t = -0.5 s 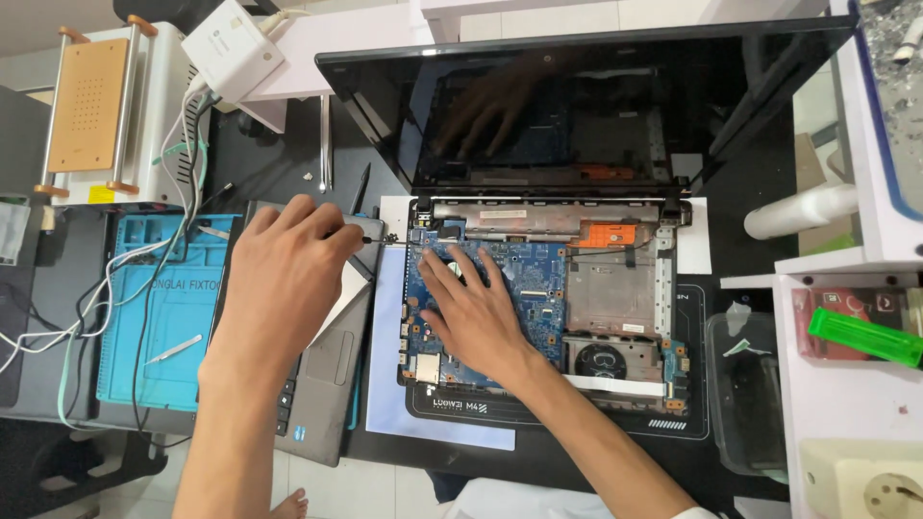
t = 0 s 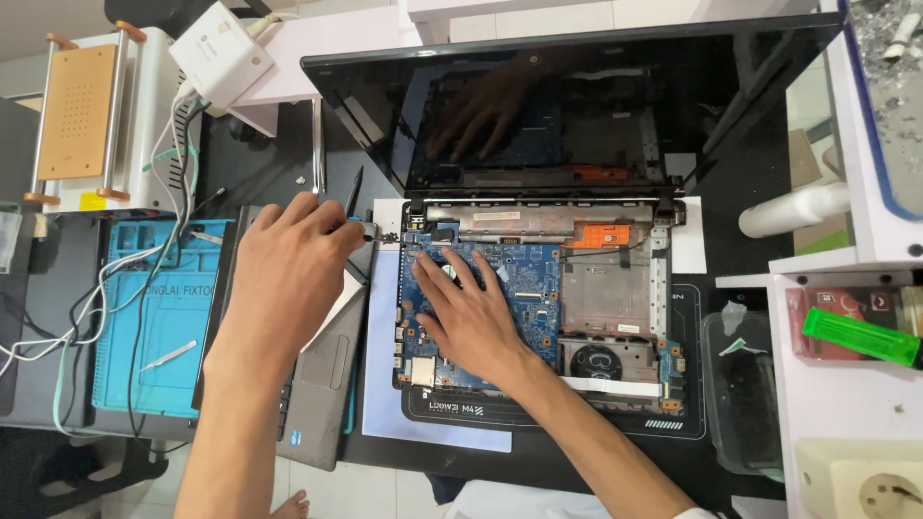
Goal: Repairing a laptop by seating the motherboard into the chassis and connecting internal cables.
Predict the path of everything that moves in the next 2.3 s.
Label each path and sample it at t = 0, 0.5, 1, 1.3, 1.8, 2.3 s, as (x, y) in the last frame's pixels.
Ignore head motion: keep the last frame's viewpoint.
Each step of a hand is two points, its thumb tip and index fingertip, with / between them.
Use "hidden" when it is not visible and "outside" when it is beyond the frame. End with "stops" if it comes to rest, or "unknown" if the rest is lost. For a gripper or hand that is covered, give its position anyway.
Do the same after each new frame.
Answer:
black-handled screwdriver: (362, 238) (342, 275) (398, 318) (403, 316) (391, 330) (395, 326)
left hand: (331, 251)/(347, 246) (322, 285)/(313, 288) (370, 338)/(373, 337) stops
right hand: (420, 319)/(420, 268) (425, 315)/(427, 263) (443, 291)/(441, 274) (459, 270)/(450, 264) (436, 308)/(406, 297) (433, 310)/(423, 296)

